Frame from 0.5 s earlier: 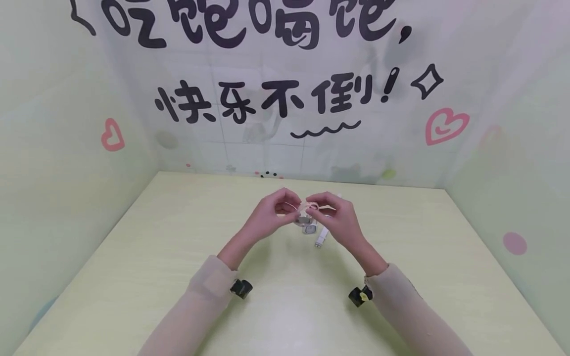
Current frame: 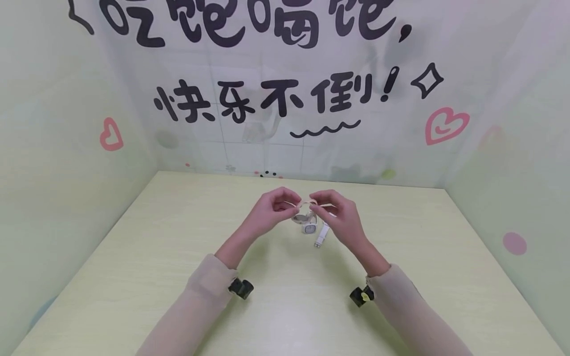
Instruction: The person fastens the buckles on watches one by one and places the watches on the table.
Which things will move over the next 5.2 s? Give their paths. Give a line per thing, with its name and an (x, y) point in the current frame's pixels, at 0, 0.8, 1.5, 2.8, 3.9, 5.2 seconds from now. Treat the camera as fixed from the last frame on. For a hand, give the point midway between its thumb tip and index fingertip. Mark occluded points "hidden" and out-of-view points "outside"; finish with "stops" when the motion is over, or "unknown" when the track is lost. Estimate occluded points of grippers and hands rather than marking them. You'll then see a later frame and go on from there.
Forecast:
beige strap watch: (302, 214) (301, 216) (298, 213) (299, 215) (292, 209) (292, 207)
right hand: (302, 202) (296, 207) (299, 204) (301, 201) (290, 205) (290, 204)

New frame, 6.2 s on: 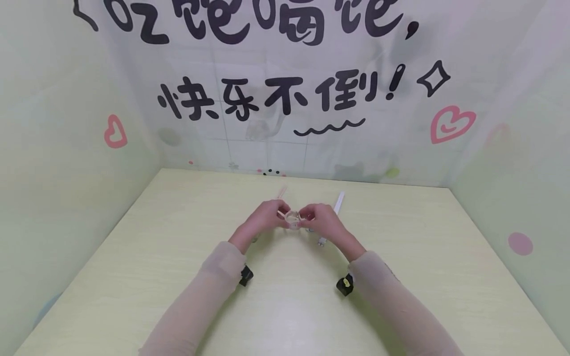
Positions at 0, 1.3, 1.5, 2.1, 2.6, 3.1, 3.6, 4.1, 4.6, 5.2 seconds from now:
pink strap watch: (280, 197) (280, 197) (280, 197) (280, 197) (280, 197) (280, 197) (272, 216) (277, 217) (277, 214) (283, 211)
left hand: (283, 218) (282, 223) (282, 221) (275, 217) (264, 218) (256, 218) (255, 225) (256, 224) (259, 213) (266, 204)

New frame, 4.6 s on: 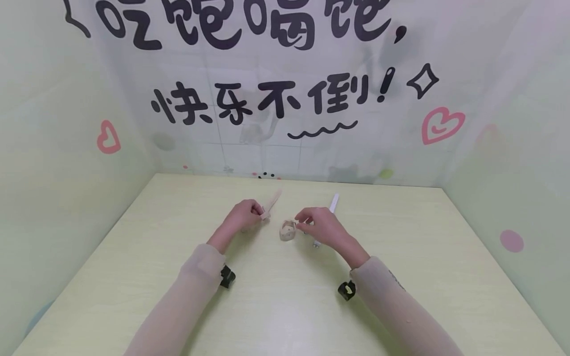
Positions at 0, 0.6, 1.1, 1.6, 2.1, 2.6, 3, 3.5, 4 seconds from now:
pink strap watch: (265, 214) (267, 209) (274, 209) (283, 209) (290, 214) (290, 219) (290, 219) (290, 214) (295, 209)
left hand: (254, 216) (261, 207) (271, 205) (280, 213) (281, 225) (278, 230) (275, 227) (272, 221) (268, 217)
right hand: (288, 223) (283, 222) (279, 213) (282, 203) (287, 200) (293, 197) (300, 192) (308, 189) (318, 184)

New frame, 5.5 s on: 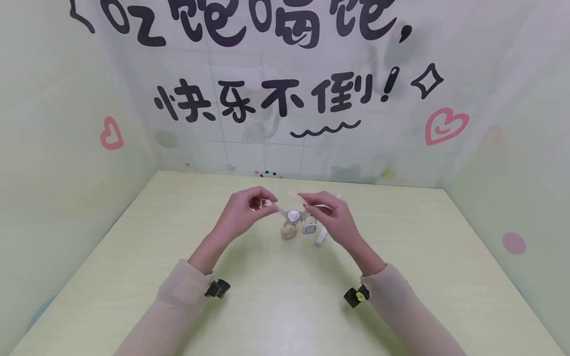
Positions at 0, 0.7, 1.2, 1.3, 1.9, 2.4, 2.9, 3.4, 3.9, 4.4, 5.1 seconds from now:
pink strap watch: (293, 216) (290, 219) (287, 223) (285, 223) (282, 222) (283, 219) (286, 206) (289, 208) (291, 209) stops
left hand: (270, 205) (279, 203) (280, 198) (280, 197) (280, 198) (285, 200) (285, 201) (289, 207) (287, 212) (286, 215) (288, 208)
right hand: (295, 202) (285, 208) (285, 207) (284, 207) (281, 208) (287, 198) (284, 202) (288, 204) (290, 200) stops

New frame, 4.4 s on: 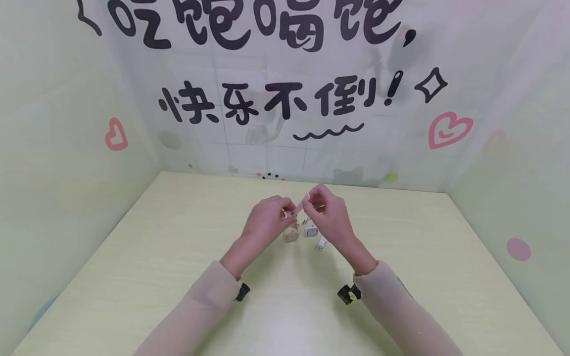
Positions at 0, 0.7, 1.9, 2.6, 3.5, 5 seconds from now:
left hand: (288, 217) (290, 211) (285, 209) (284, 208) (284, 206) (293, 206)
right hand: (298, 201) (296, 204) (294, 207) (290, 210) (288, 210) (294, 210)

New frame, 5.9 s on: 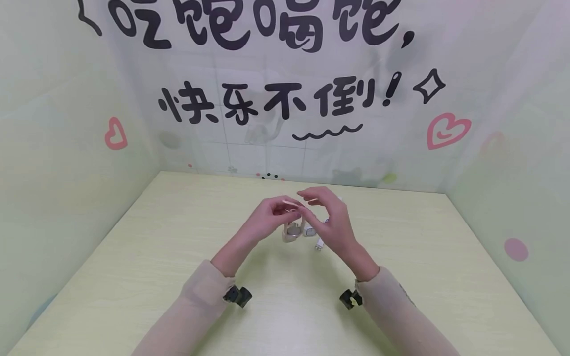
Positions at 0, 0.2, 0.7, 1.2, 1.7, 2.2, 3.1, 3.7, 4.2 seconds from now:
right hand: (292, 201) (288, 206) (293, 204) (295, 209) (295, 212) (292, 215) (288, 220) (286, 221) (289, 218)

